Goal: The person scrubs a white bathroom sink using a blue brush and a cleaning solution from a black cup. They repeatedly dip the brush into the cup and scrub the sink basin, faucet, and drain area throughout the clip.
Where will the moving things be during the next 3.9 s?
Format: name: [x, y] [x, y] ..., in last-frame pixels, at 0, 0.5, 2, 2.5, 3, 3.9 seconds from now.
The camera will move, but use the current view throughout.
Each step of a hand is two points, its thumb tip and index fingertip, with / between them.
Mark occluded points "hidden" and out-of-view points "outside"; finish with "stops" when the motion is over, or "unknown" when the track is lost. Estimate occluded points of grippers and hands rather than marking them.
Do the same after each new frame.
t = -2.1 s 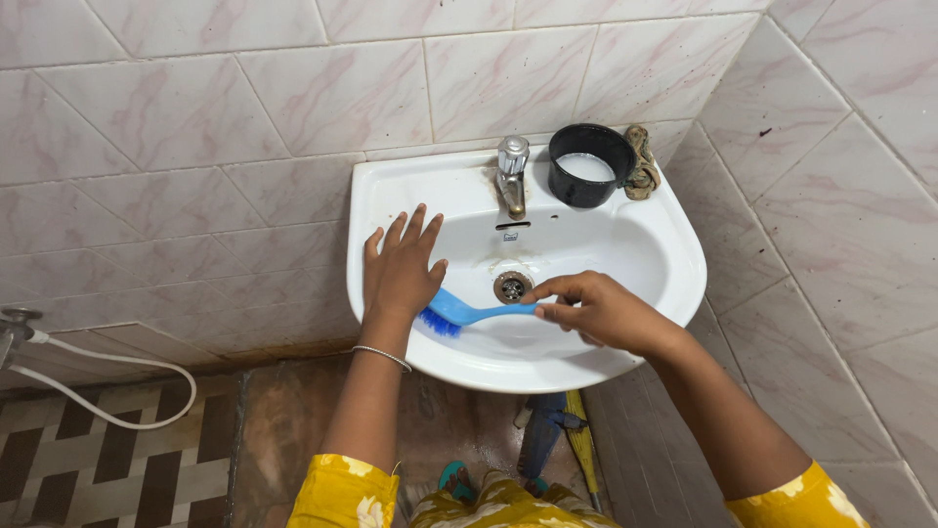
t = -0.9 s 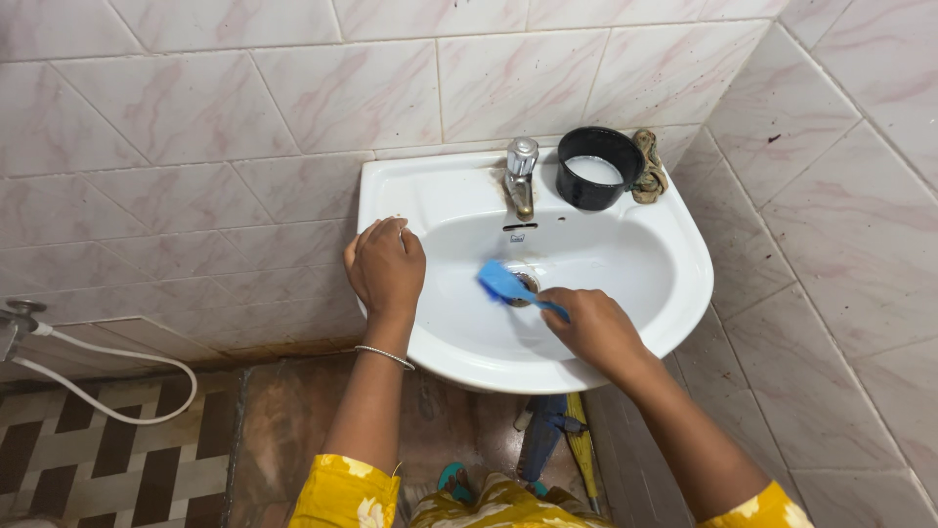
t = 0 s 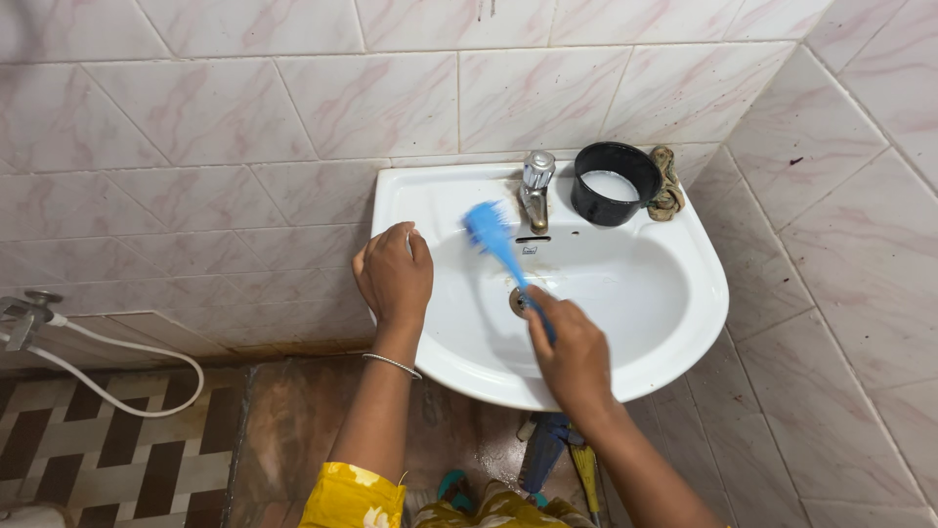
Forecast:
blue scrub brush: [509, 258] [472, 270] [490, 211] [472, 215] [503, 236] [505, 268]
left hand: [413, 235]/[414, 230] [411, 238]/[410, 231] [408, 229]/[392, 218] [408, 227]/[392, 218] [408, 227]/[392, 217] [423, 243]/[420, 236]
right hand: [528, 312]/[531, 286] [503, 310]/[503, 289] [509, 231]/[510, 216] [503, 233]/[503, 219] [525, 265]/[526, 247] [537, 307]/[538, 285]

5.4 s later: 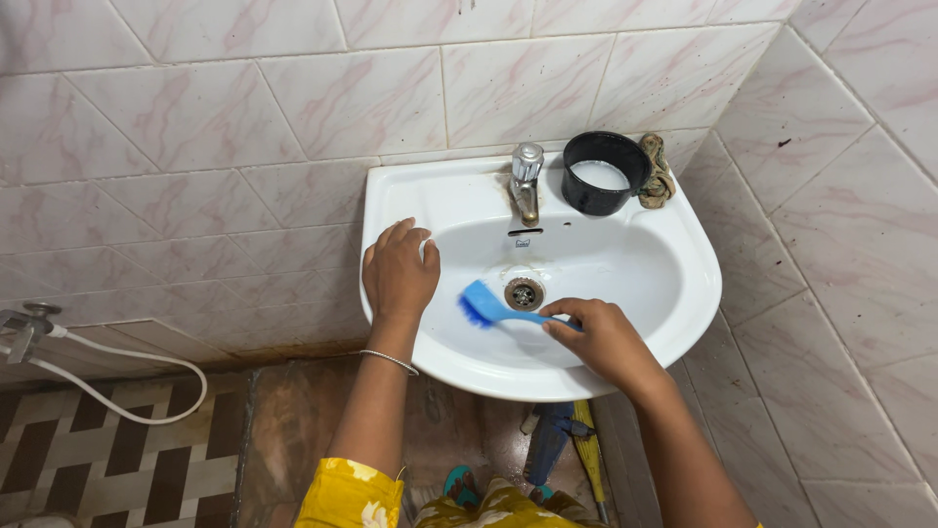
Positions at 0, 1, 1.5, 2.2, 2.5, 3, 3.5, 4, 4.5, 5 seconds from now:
blue scrub brush: [514, 315] [533, 317] [555, 311] [546, 313] [577, 293] [546, 299] [595, 286] [556, 291] [574, 294] [595, 295]
right hand: [547, 328]/[545, 317] [561, 333]/[560, 321] [580, 331]/[580, 320] [574, 339]/[569, 321] [588, 320]/[581, 298] [563, 319]/[559, 303] [613, 309]/[611, 293] [571, 317]/[568, 303] [585, 322]/[583, 307] [606, 320]/[603, 305]

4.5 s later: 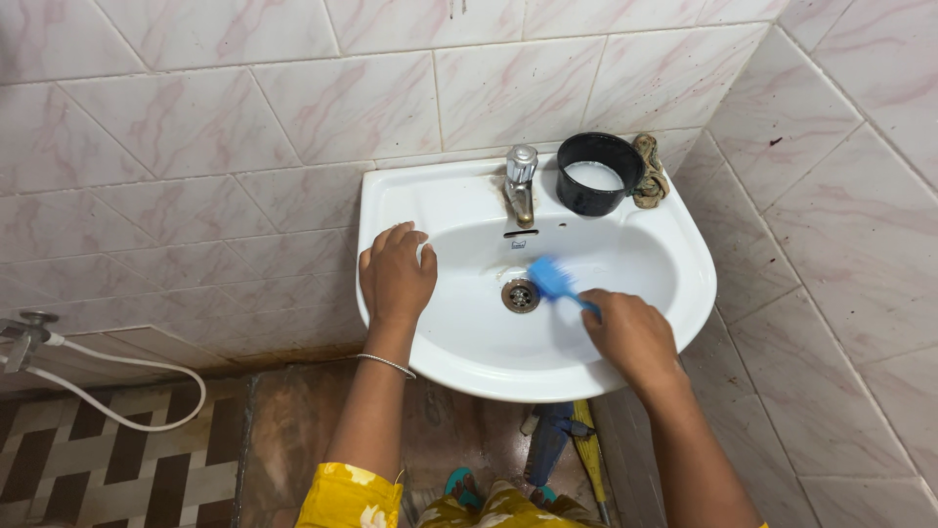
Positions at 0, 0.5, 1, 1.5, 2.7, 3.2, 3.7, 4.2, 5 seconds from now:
blue scrub brush: [570, 293] [591, 295] [618, 284] [622, 284] [521, 329] [579, 315] [545, 319] [558, 312] [596, 299]
right hand: [581, 321]/[579, 307] [602, 319]/[599, 305] [634, 310]/[633, 288] [641, 308]/[644, 289] [567, 334]/[562, 327] [622, 346]/[610, 317] [589, 340]/[581, 318] [588, 326]/[585, 309] [609, 326]/[608, 307]

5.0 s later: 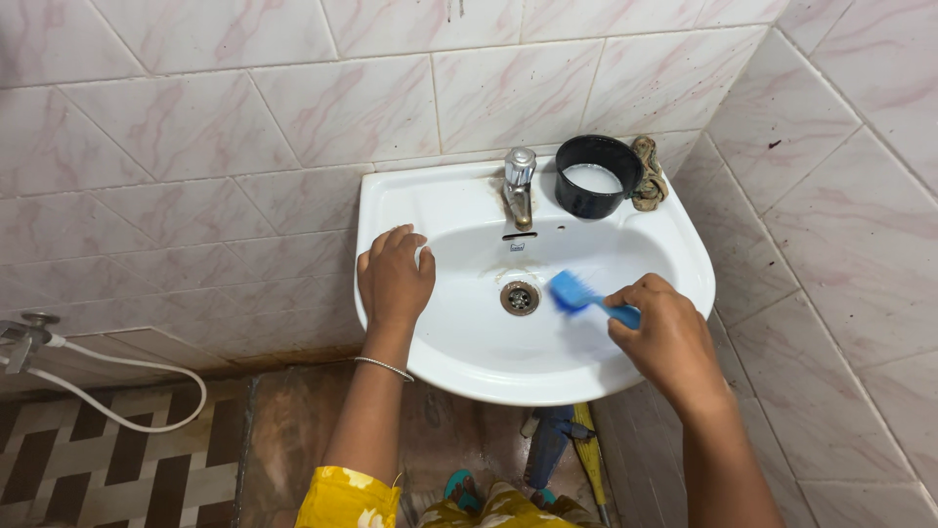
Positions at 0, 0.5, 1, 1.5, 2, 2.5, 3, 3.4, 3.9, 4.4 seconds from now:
blue scrub brush: [596, 301] [616, 287] [603, 290] [621, 285] [610, 279] [603, 282] [586, 291] [592, 301] [548, 322] [597, 312]
right hand: [610, 327]/[609, 308] [621, 311]/[629, 287] [615, 323]/[614, 294] [635, 314]/[639, 292] [627, 308]/[635, 291] [618, 300]/[625, 284] [594, 313]/[597, 298] [607, 321]/[608, 306] [589, 335]/[585, 321] [610, 326]/[610, 312]

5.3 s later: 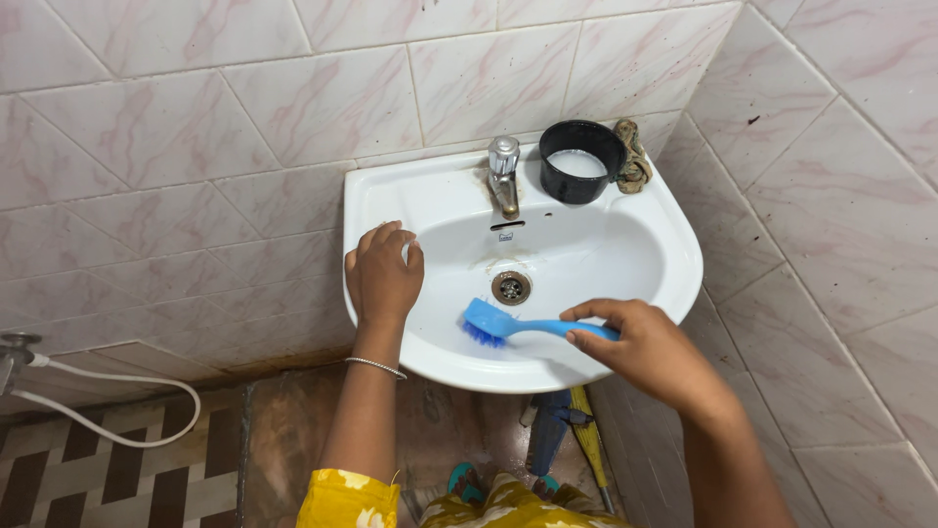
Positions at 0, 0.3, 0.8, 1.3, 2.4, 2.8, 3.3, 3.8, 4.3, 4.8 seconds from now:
blue scrub brush: [533, 326] [602, 293] [599, 288] [576, 266] [602, 159] [634, 156] [573, 230] [560, 226] [559, 235] [541, 254]
left hand: [414, 246]/[412, 241] [414, 245]/[411, 241] [414, 246]/[412, 243] [414, 245]/[411, 241] [604, 195]/[577, 154] [569, 171]/[572, 152] [490, 174]/[520, 138] [491, 177]/[521, 148] stops
right hand: [568, 341]/[568, 321] [623, 320]/[626, 287] [613, 312]/[622, 289] [620, 302]/[621, 268] [620, 175]/[627, 155] [654, 179]/[660, 161] [602, 272]/[606, 245] [582, 273]/[587, 247] [578, 281]/[582, 256] [554, 316]/[564, 284]

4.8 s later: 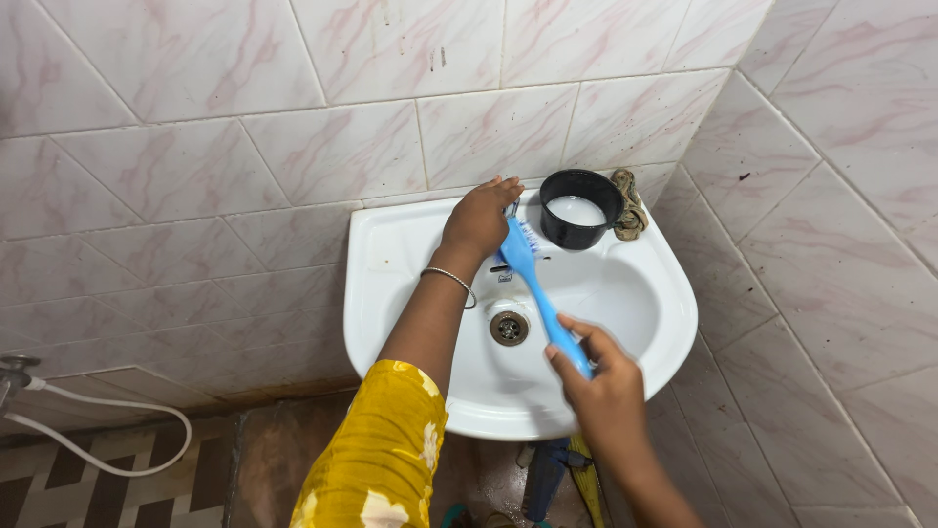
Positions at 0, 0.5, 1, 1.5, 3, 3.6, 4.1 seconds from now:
blue scrub brush: [538, 292] [527, 299] [537, 325] [523, 319] [550, 322] [507, 323] [502, 337]
left hand: [491, 215]/[522, 189] [491, 213]/[520, 186] [446, 290]/[454, 248] [434, 292]/[448, 251] stops
right hand: [549, 353]/[559, 321] [534, 359]/[545, 326] [559, 369]/[563, 342] [549, 356]/[557, 335] [561, 369]/[568, 348] [535, 354]/[533, 328] [534, 356]/[538, 341]

